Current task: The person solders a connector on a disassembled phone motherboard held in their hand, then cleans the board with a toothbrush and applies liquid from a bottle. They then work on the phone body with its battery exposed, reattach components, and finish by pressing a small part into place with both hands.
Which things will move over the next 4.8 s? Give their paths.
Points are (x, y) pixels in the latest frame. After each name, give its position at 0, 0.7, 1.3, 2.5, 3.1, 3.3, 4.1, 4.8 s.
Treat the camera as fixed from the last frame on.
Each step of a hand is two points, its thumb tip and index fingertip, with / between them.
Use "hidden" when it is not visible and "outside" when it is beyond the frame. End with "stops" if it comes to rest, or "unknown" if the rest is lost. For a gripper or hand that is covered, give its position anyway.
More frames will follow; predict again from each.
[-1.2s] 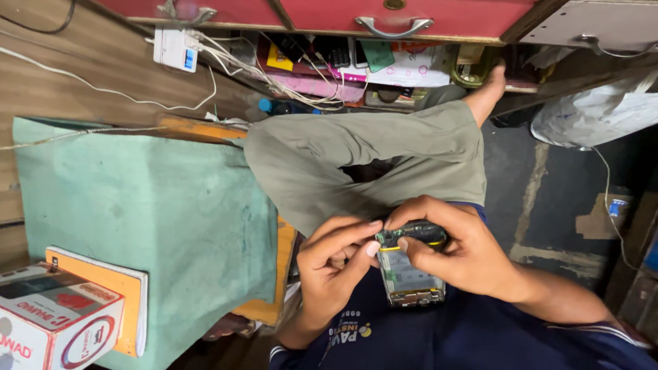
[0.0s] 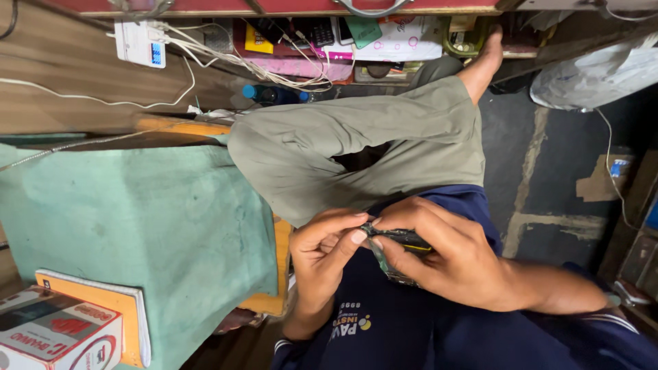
disassembled phone body: (397, 249) (366, 242) (378, 250) (397, 247) stops
left hand: (359, 233)/(360, 217) (355, 241)/(353, 232) (363, 248)/(362, 240) (378, 246)/(372, 241) stops
right hand: (381, 245)/(383, 223) (376, 258)/(387, 237) (385, 263)/(396, 248) (400, 253)/(420, 240) (400, 254)/(420, 242) (399, 254)/(419, 240) (397, 251)/(420, 236) (393, 251)/(409, 240)

